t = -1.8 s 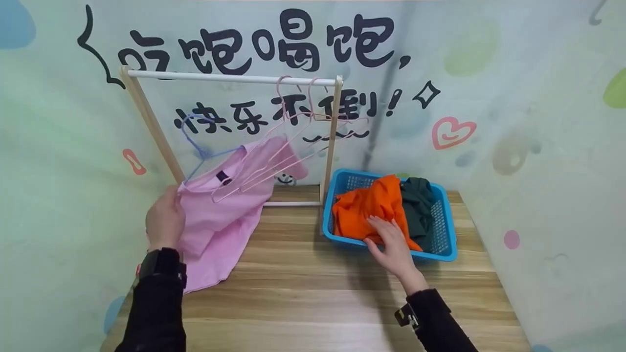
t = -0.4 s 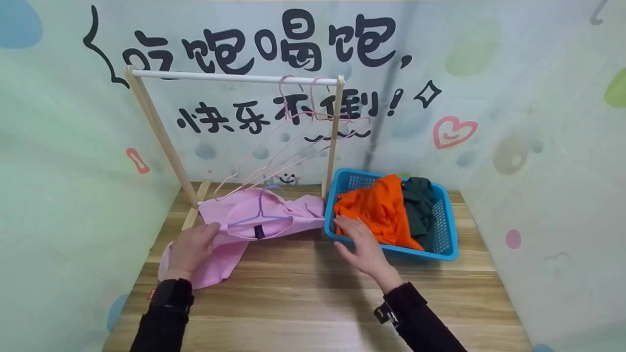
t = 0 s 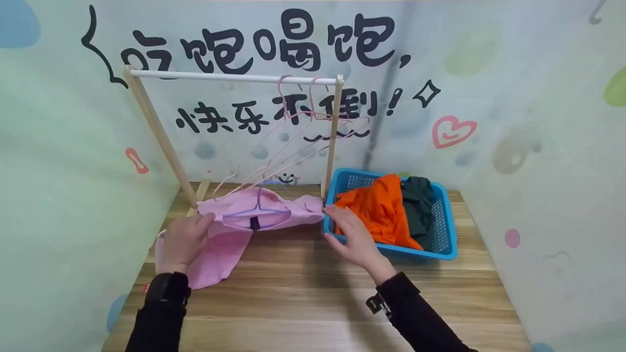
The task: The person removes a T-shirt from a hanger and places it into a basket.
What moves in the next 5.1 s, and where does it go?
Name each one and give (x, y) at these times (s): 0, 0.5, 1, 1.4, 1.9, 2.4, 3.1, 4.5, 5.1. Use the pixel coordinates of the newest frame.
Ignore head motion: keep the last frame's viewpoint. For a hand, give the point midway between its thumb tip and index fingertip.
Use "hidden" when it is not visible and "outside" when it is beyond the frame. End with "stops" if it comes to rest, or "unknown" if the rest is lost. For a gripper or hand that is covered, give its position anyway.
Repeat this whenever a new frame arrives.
pink T-shirt: (238, 230) (243, 224) (271, 230) (293, 232) (314, 237) (317, 236) (321, 238) (326, 255) (328, 256)
blue wire hanger: (257, 212) (267, 196) (296, 196) (321, 200) (338, 201) (364, 199) (371, 194) (319, 213) (283, 207)
left hand: (205, 214) (215, 198) (242, 195) (266, 193) (286, 196) (275, 197) (267, 201) (247, 212) (214, 222)
right hand: (323, 215) (319, 197) (315, 191) (320, 186) (333, 190) (359, 188) (372, 185) (376, 208) (381, 220)

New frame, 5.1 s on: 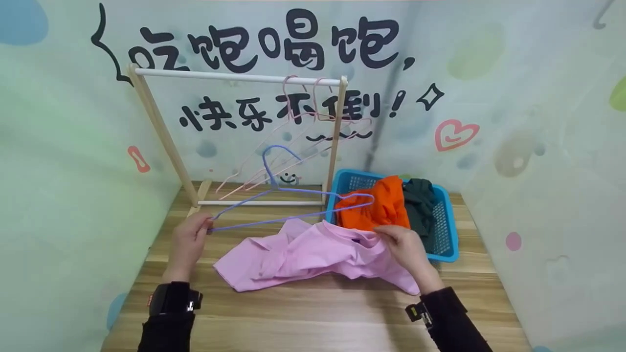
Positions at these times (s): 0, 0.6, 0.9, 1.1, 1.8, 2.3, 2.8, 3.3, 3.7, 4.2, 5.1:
pink T-shirt: (318, 254) (311, 254) (311, 254) (311, 254) (311, 254) (311, 254) (311, 254) (305, 257) (307, 259) (296, 260) hidden
blue wire hanger: (280, 203) (229, 157) (204, 148) (189, 146) (241, 124) (256, 135) stops
left hand: (210, 214) (177, 195) (161, 195) (156, 200) (188, 169) (204, 170) (198, 179) (192, 203) (199, 211) (216, 220) unknown
right hand: (375, 223) (366, 221) (364, 222) (362, 224) (319, 254) (310, 260) (307, 263) (314, 255) (319, 251) (310, 236) unknown

